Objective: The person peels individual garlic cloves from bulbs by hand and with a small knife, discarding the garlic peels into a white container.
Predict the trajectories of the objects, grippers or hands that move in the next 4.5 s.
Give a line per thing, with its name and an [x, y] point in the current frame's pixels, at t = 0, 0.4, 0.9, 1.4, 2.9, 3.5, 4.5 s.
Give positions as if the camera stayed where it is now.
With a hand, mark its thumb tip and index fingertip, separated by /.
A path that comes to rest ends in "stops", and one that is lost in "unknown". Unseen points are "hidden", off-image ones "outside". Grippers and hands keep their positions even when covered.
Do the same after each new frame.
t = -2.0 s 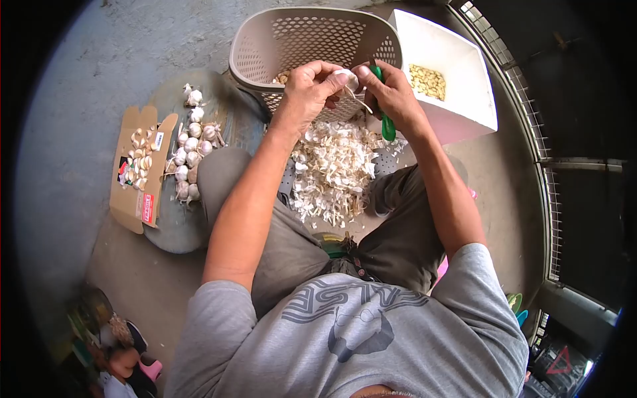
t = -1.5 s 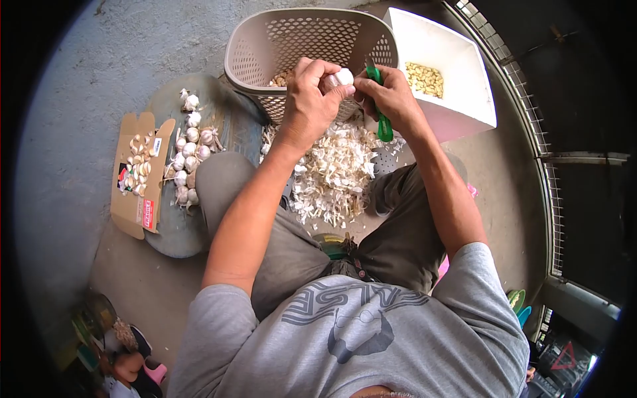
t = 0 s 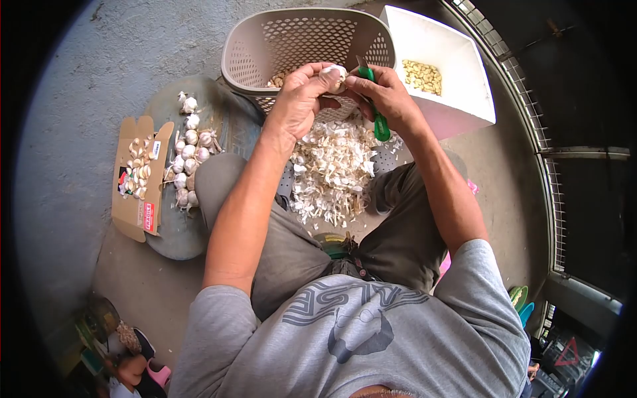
white garlic bulb: [334, 79] [342, 75] [339, 72] [341, 98] [323, 72] [331, 74] [342, 82]
small green-handled knife: [374, 100] [383, 101] [376, 97] [381, 108] [356, 84] [364, 84] [373, 82]
left hand: [333, 71]/[338, 70] [327, 71]/[340, 70] [326, 71]/[331, 81] [329, 78]/[332, 70] [319, 62]/[329, 67] [322, 61]/[337, 70] [341, 69]/[348, 87]
right hand: [348, 78]/[346, 85] [365, 68]/[364, 82] [355, 70]/[355, 82] [352, 96]/[356, 103] [344, 82]/[344, 79] [345, 77]/[350, 66] [356, 75]/[361, 77]

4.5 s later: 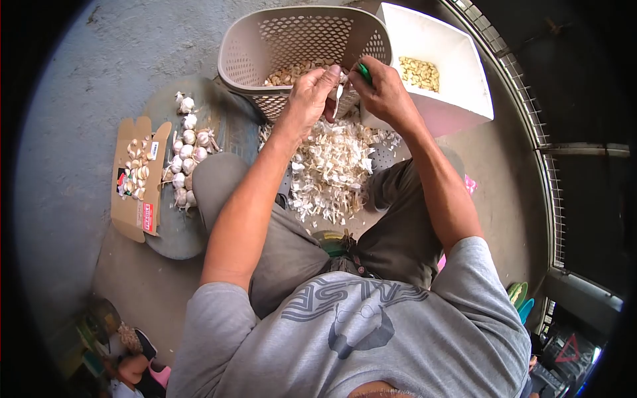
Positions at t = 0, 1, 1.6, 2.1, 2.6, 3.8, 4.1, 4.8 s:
white garlic bulb: [337, 80] [328, 86] [321, 72] [335, 79] [332, 76] [328, 85] [326, 85] [323, 82]
small green-handled knife: [369, 80] [352, 88] [345, 84] [371, 90] [372, 94] [368, 93] [365, 93] [364, 100]
left hand: [336, 67]/[344, 85] [316, 57]/[336, 79] [306, 56]/[320, 67] [322, 60]/[337, 73] [341, 71]/[342, 76] [318, 64]/[334, 72] [316, 64]/[333, 73] [311, 61]/[329, 69]
right hand: [352, 72]/[356, 75] [321, 98]/[322, 61] [338, 89]/[336, 74] [346, 72]/[351, 74] [350, 72]/[353, 79] [348, 89]/[357, 86] [343, 91]/[351, 91] [338, 93]/[344, 93]

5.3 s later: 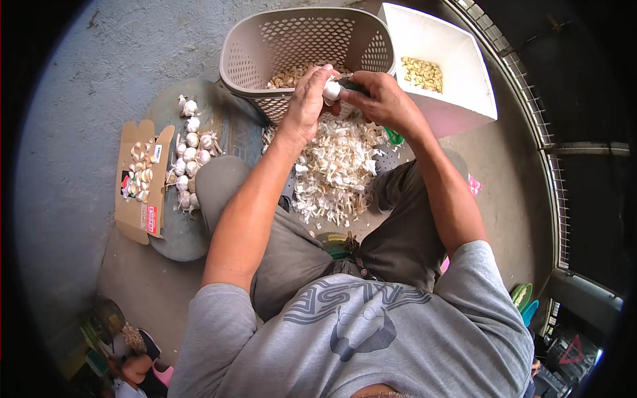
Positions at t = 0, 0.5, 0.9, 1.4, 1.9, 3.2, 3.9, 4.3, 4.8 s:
white garlic bulb: [330, 90] [330, 92] [326, 86] [334, 87] [336, 83] [330, 82] [326, 86] [319, 81] [315, 78]
small green-handled knife: [367, 99] [364, 100] [369, 93] [372, 97] [377, 102] [374, 96] [361, 88] [355, 97] [345, 120]
left hand: [323, 67]/[337, 77] [326, 70]/[337, 80] [317, 64]/[330, 73] [326, 69]/[338, 73] [335, 74]/[343, 69] [313, 68]/[328, 74] [315, 70]/[327, 76] [305, 67]/[319, 72] [299, 65]/[314, 69]
right hand: [342, 94]/[351, 95] [341, 99]/[349, 93] [340, 92]/[353, 87] [351, 80]/[356, 87] [352, 90]/[354, 92] [341, 78]/[341, 76] [340, 83]/[346, 82] [331, 99]/[341, 98] [335, 125]/[334, 116]

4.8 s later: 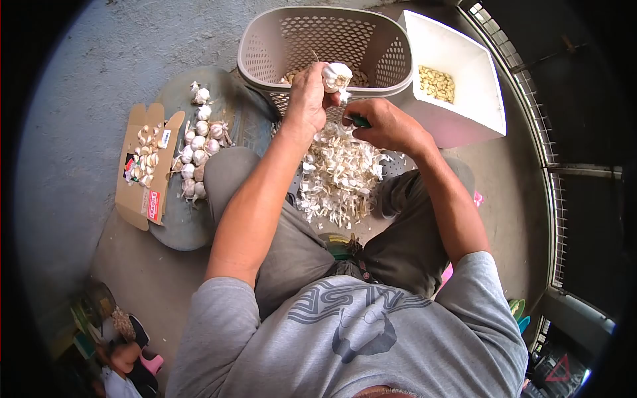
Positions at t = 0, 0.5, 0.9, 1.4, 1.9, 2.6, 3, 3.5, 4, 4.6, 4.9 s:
white garlic bulb: [336, 78] [341, 80] [340, 76] [344, 78] [344, 79] [330, 38] [338, 47] [347, 50] [326, 44] [333, 50] [340, 53]
small green-handled knife: [363, 122] [382, 114] [384, 115] [363, 114] [387, 114] [380, 64] [379, 58] [372, 53] [360, 57] [355, 60] [367, 68]
left hand: [322, 63]/[336, 69] [326, 61]/[338, 69] [327, 58]/[337, 67] [328, 61]/[337, 75] [340, 57]/[350, 67] [328, 17]/[338, 27] [337, 27]/[346, 33] [340, 25]/[354, 34] [317, 23]/[337, 31] [330, 26]/[345, 38] [340, 30]/[352, 43]
right hand: [352, 127]/[352, 118] [352, 96]/[354, 98] [351, 88]/[357, 99] [341, 113]/[341, 111] [367, 112]/[361, 106] [366, 49]/[359, 49] [348, 59]/[358, 40] [342, 56]/[350, 40] [351, 63]/[346, 54] [351, 67]/[350, 57] [360, 75]/[359, 66]

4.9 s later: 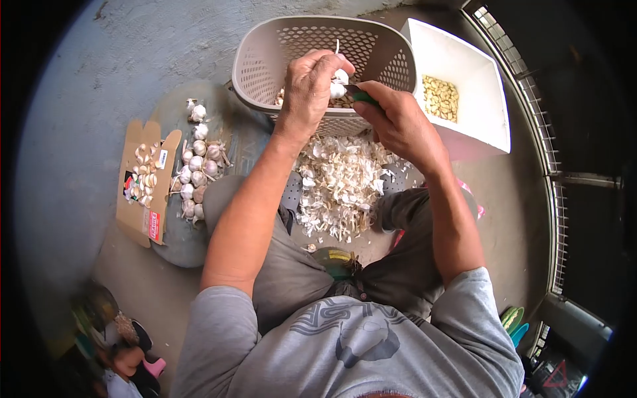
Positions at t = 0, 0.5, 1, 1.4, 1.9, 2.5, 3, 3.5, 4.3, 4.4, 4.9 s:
white garlic bulb: [338, 84] [342, 90] [347, 99] [352, 109] [345, 115] [347, 90] [351, 90] [357, 96] [356, 89] [353, 88] [332, 81]
small green-handled knife: [368, 99] [357, 98] [362, 106] [360, 116] [390, 133] [370, 110] [370, 102] [402, 116] [381, 115] [381, 113] [379, 120]
left hand: [338, 58]/[352, 70] [344, 68]/[349, 79] [347, 76]/[355, 87] [353, 88]/[359, 103] [352, 91]/[356, 101] [335, 67]/[349, 76] [345, 65]/[355, 76] [353, 74]/[358, 83] [355, 71]/[352, 71] [352, 69]/[352, 73] [318, 54]/[333, 59]
right hand: [360, 109]/[359, 97] [367, 108]/[365, 101] [379, 116]/[379, 113] [374, 125]/[378, 123] [364, 132]/[366, 132] [360, 108]/[373, 113] [368, 104]/[375, 105] [382, 112]/[377, 109] [362, 91]/[366, 103] [362, 92]/[366, 104] [349, 118]/[356, 114]

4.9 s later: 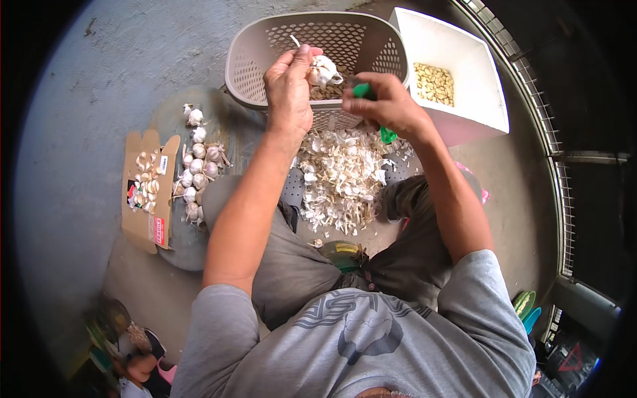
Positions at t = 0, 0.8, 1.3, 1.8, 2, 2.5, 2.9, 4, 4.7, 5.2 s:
white garlic bulb: [321, 72] [339, 77] [324, 70] [333, 71] [330, 74] [310, 66] [332, 75] [342, 82] [329, 86] [337, 88]
small green-handled knife: [371, 105] [366, 106] [359, 84] [355, 84] [348, 87] [355, 98] [368, 100] [384, 84] [386, 89] [375, 83]
left hand: [304, 46]/[320, 50] [328, 48]/[341, 55] [308, 43]/[324, 50] [320, 46]/[330, 59] [316, 45]/[329, 57] [288, 41]/[306, 50] [315, 43]/[337, 61] [358, 66]/[353, 73] [325, 61]/[333, 64] [336, 67]/[339, 68]
right hand: [341, 106]/[348, 102] [345, 88]/[347, 91] [345, 84]/[344, 79] [347, 89]/[360, 94] [345, 94]/[356, 98] [340, 94]/[338, 89] [335, 74]/[347, 78] [358, 75]/[359, 56] [356, 79]/[357, 74] [346, 63]/[347, 67]

